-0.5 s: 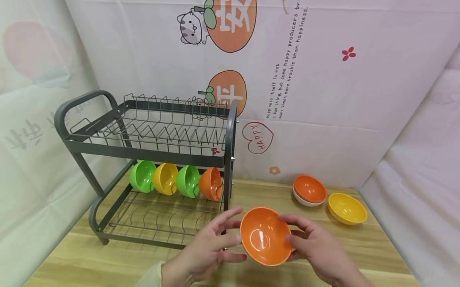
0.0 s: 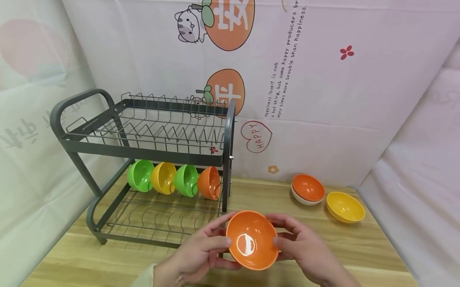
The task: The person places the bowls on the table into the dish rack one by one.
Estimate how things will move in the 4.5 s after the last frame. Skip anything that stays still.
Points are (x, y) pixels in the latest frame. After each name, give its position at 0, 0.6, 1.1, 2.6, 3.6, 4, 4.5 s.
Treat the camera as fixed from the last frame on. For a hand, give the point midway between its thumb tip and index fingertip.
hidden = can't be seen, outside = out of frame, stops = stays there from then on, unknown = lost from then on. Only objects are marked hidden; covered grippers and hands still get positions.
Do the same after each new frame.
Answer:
orange plastic bowl: (252, 240) (206, 230) (187, 209) (194, 209) (202, 215) stops
left hand: (241, 225) (197, 213) (179, 198) (200, 201) (209, 206) (205, 205) (200, 204)
right hand: (272, 228) (249, 199) (229, 181) stops

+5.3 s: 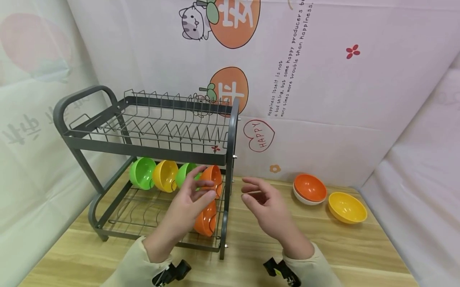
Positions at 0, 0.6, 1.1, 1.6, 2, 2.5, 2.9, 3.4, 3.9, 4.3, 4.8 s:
yellow plastic bowl: (348, 208) (348, 208) (348, 208) (348, 208) (347, 207) (346, 207) (345, 207) (348, 212) (335, 213) (310, 215) (278, 219)
left hand: (215, 178) (231, 178) (233, 178) (234, 178) (234, 179) stops
right hand: (246, 188) (330, 189) (394, 208) (382, 218) (371, 210) (368, 210) (365, 212) (368, 215) (358, 214) (335, 212) (302, 212)

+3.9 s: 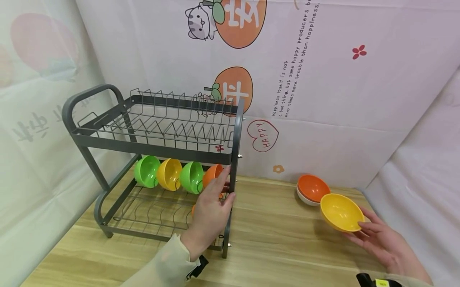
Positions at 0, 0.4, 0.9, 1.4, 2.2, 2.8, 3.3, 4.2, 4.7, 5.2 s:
yellow plastic bowl: (342, 213) (318, 213) (284, 218) (275, 224) (267, 234) (262, 234) (239, 237) (173, 202) (167, 202) (172, 202)
left hand: (238, 181) (238, 181) (238, 181) (244, 212) (252, 222) (247, 221) (226, 219) (160, 191) (161, 192) (175, 196)
right hand: (362, 215) (339, 213) (306, 212) (296, 216) (287, 223) (282, 224) (271, 207) (237, 176) (232, 176) (232, 177)

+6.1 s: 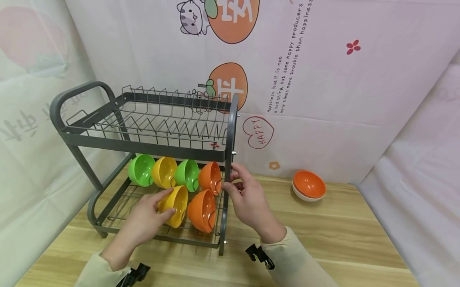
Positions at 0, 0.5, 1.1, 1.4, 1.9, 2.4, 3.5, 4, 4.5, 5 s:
orange plastic bowl: (309, 184) (309, 184) (309, 184) (309, 184) (309, 184) hidden (309, 184) (311, 191) (314, 193) (318, 192)
white bowl: (305, 198) (305, 198) (305, 198) (305, 198) (305, 198) (305, 198) (305, 198) (307, 203) (309, 203) (316, 195)
left hand: (178, 199) (177, 199) (176, 200) (177, 199) (178, 189) (217, 172) (234, 178) stops
right hand: (227, 175) (226, 175) (227, 175) (227, 175) (230, 177) (295, 173) (327, 190) (331, 194) (334, 193) (337, 191)

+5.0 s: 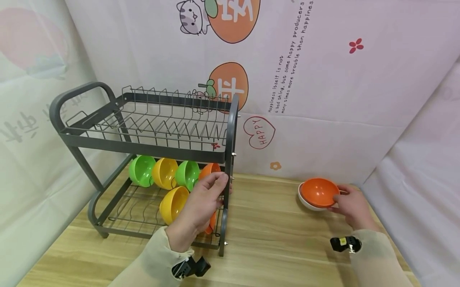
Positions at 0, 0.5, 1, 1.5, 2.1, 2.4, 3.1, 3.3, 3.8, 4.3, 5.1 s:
orange plastic bowl: (320, 193) (319, 192) (307, 193) (290, 206) (268, 227) (261, 230) (211, 230) (183, 219) (143, 200) (134, 202) (147, 202)
left hand: (234, 179) (234, 178) (234, 179) (226, 194) (246, 210) (244, 215) (194, 216) (165, 209) (122, 197) (129, 199) (151, 197)
right hand: (339, 192) (338, 190) (326, 190) (309, 201) (288, 217) (281, 219) (254, 194) (239, 186) (229, 179) stops

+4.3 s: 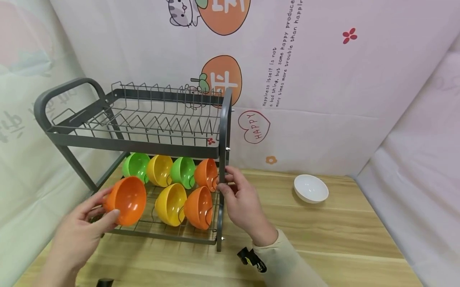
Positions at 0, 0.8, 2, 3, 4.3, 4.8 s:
orange plastic bowl: (126, 202) (139, 200) (143, 202) (140, 198) stops
left hand: (123, 198) (145, 195) (140, 194) (169, 180) (224, 179) (226, 179)
right hand: (222, 177) (221, 176) (222, 176) (223, 180) (343, 191) (332, 191)

